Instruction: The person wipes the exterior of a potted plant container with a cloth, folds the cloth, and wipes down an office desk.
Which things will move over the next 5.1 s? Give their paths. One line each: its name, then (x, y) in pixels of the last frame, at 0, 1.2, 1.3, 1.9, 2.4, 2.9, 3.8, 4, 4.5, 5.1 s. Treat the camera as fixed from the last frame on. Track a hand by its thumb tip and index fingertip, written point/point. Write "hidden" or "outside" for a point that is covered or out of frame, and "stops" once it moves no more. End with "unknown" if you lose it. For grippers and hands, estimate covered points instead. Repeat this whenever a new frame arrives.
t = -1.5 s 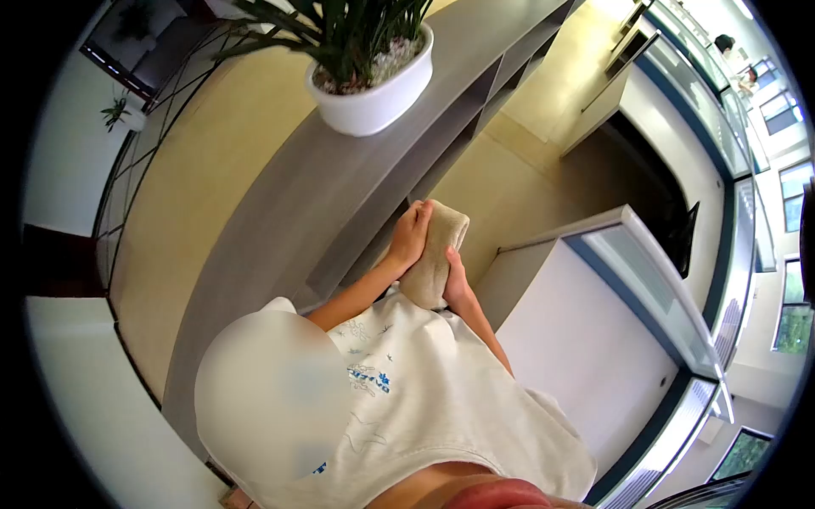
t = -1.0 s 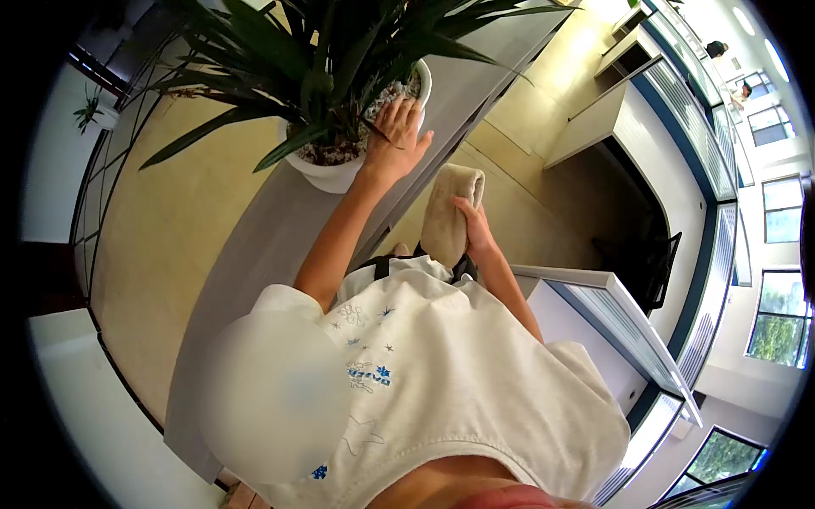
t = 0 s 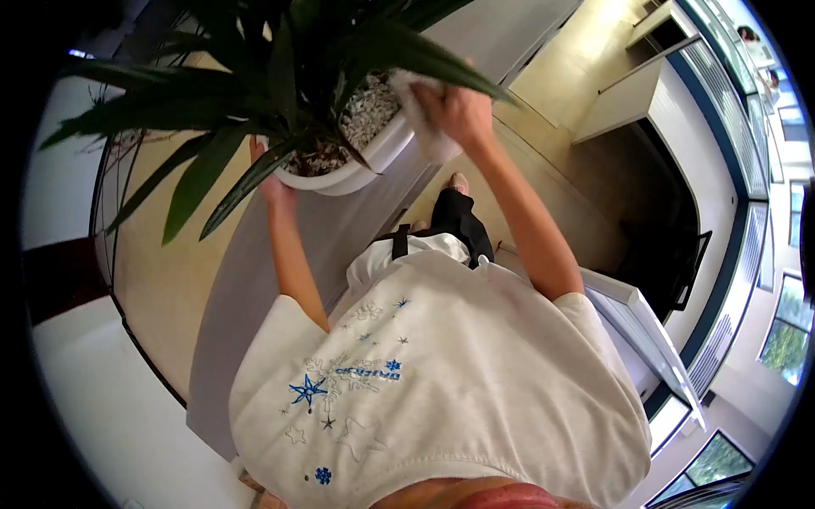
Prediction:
beige cleaning cloth: (427, 117) (444, 114) (440, 109) (443, 117) (442, 87) (409, 146) (359, 182) (354, 183) (369, 192) (372, 183)
right hand: (418, 88)/(431, 56) (424, 77)/(442, 60) (419, 72)/(433, 59) (428, 81)/(437, 68) (430, 35)/(438, 29) (403, 150)/(418, 115) (357, 197)/(347, 175) (353, 194)/(342, 177) (370, 205)/(355, 194) (369, 190)/(378, 163)

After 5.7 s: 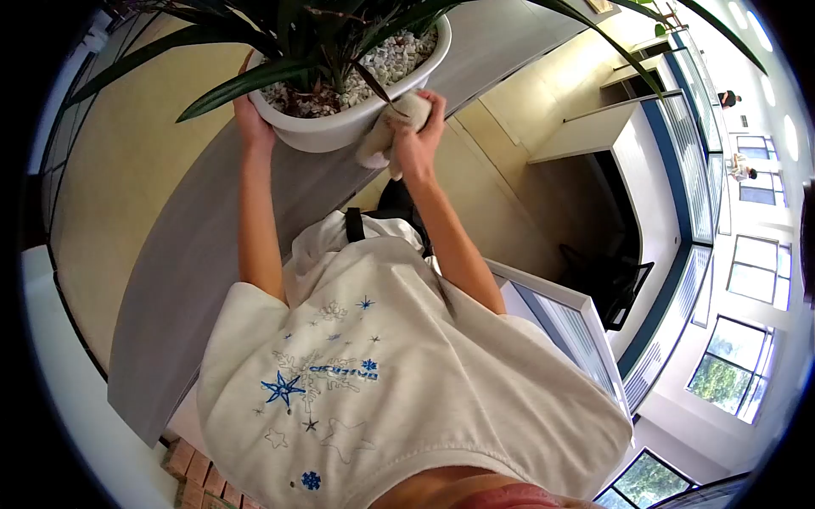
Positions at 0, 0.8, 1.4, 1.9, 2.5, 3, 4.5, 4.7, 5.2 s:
beige cleaning cloth: (392, 130) (406, 127) (364, 162) (390, 149) (329, 183) (412, 139) (353, 181) stops
left hand: (237, 78)/(251, 63) (249, 76)/(252, 61) (245, 74)/(247, 51) (244, 79)/(249, 55) (241, 76)/(250, 50) (242, 81)/(253, 56) (244, 98)/(248, 89) (319, 142)/(286, 125) (363, 176)/(330, 163)
right hand: (394, 121)/(416, 96) (408, 114)/(425, 94) (366, 141)/(384, 129) (412, 122)/(412, 119) (340, 160)/(345, 166) (423, 109)/(432, 117) (361, 156)/(359, 141) (371, 143)/(370, 133) (356, 185)/(359, 156)

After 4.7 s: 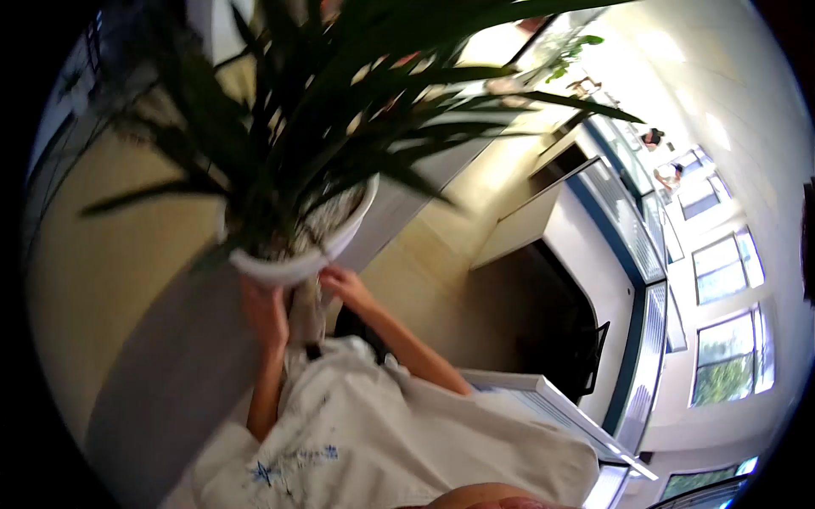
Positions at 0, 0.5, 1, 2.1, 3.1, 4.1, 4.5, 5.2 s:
left hand: (277, 281)/(249, 264) (316, 310)/(287, 298) (296, 300)/(282, 286) (264, 293)/(267, 289) (288, 289)/(274, 290) (283, 298)/(275, 309) (286, 294)/(284, 299) (296, 295)/(292, 307)
right hand: (320, 279)/(318, 269) (312, 317)/(311, 292) (305, 273)/(306, 283) (290, 279)/(297, 300) (305, 276)/(310, 295) (299, 292)/(314, 307) (303, 288)/(317, 300) (314, 284)/(325, 304)

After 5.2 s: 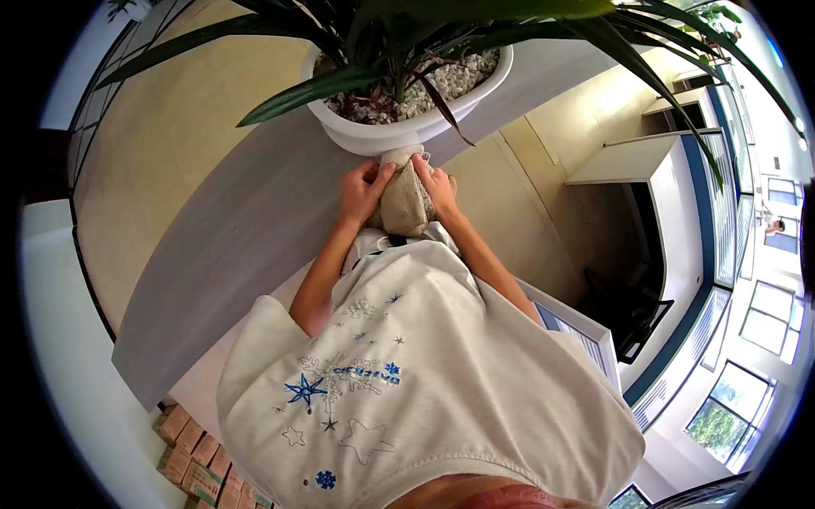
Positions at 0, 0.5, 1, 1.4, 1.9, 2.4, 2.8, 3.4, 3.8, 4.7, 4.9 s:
beige cleaning cloth: (404, 195) (428, 184) (447, 178) (435, 187) (474, 204) (506, 218) (499, 200) (495, 181) (491, 190) (490, 196) (486, 190)
left hand: (389, 166)/(381, 179) (419, 159)/(401, 165) (420, 147)/(413, 165) (420, 162)/(413, 169) (470, 216)/(472, 207) (484, 238)/(489, 190) (484, 197)/(490, 155) (487, 217)/(495, 168) (486, 224)/(496, 164) (482, 216)/(485, 164) (475, 206)/(475, 168)
right hand: (413, 157)/(419, 182) (432, 152)/(434, 166) (448, 133)/(455, 157) (447, 170)/(451, 185) (532, 198)/(513, 192) (571, 212)/(552, 189) (563, 192)/(562, 175) (497, 204)/(525, 164) (511, 197)/(520, 174) (492, 219)/(502, 180) (492, 211)/(501, 178)

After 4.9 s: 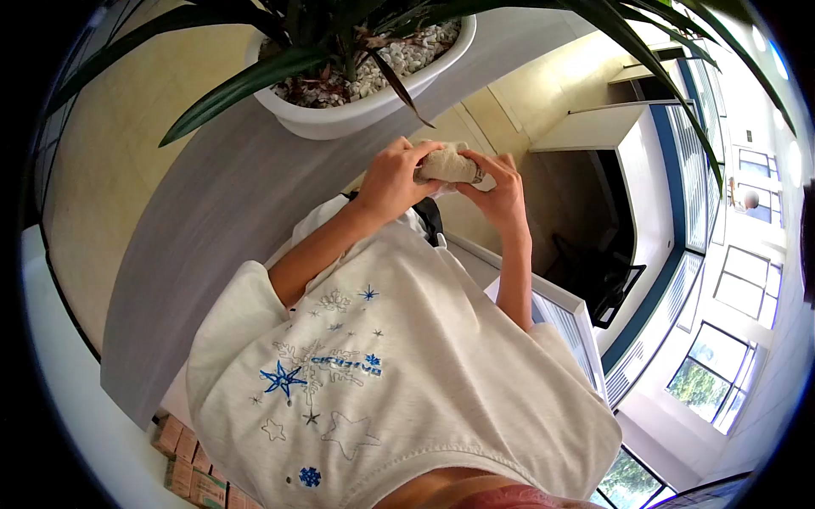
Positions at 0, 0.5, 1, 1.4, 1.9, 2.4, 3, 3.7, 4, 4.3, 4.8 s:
beige cleaning cloth: (448, 167) (431, 183) (460, 93) (418, 118) (420, 119) (444, 94) (353, 159) (340, 164) (450, 121) (378, 146) (404, 144)
left hand: (438, 184)/(436, 145) (426, 163)/(416, 161) (274, 165)/(272, 153) (260, 161)/(245, 140) (256, 153)/(244, 130) (254, 156)/(241, 133) (256, 152)/(243, 131) (256, 150)/(243, 129) (250, 166)/(237, 144) stops
right hand: (456, 188)/(464, 153) (489, 176)/(428, 169) (466, 115)/(470, 83) (410, 137)/(415, 104) (414, 130)/(415, 97) (448, 111)/(445, 81) (371, 176)/(354, 146) (353, 191)/(339, 158) (448, 130)/(449, 102) (385, 167)/(370, 139) (410, 155)/(400, 129)

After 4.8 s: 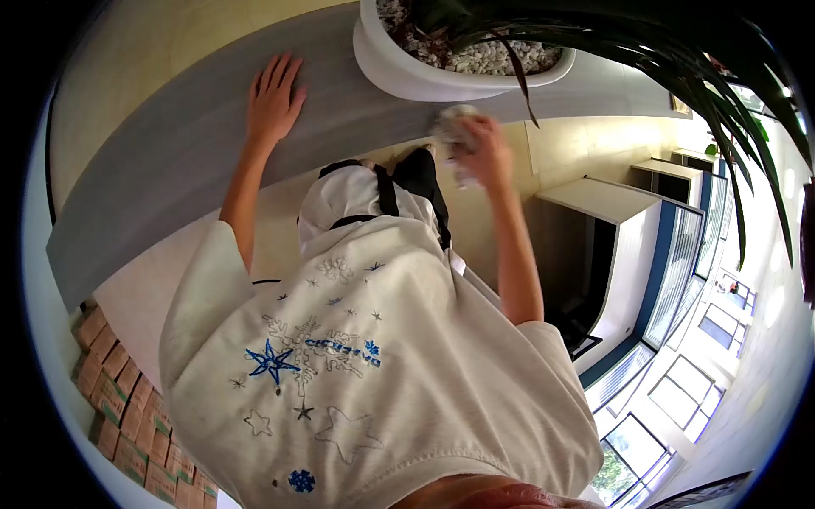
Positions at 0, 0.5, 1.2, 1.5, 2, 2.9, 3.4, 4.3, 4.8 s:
beige cleaning cloth: (456, 135) (385, 122) (395, 130) (418, 128) (432, 154) (524, 225) (548, 246) (527, 378) (544, 376)
left hand: (300, 85)/(299, 58) (303, 74)/(300, 49) (325, 94)/(312, 69) (421, 175)/(420, 160) (483, 139)/(478, 140) (551, 158)/(543, 158) (561, 242)/(559, 238) (589, 352)/(589, 350) (580, 358)/(579, 354)
right hand: (457, 147)/(459, 119) (386, 151)/(384, 117) (389, 171)/(408, 120) (403, 164)/(433, 129) (416, 171)/(442, 141) (517, 176)/(522, 165) (551, 247)/(544, 257) (532, 383)/(515, 389) (549, 374)/(540, 382)

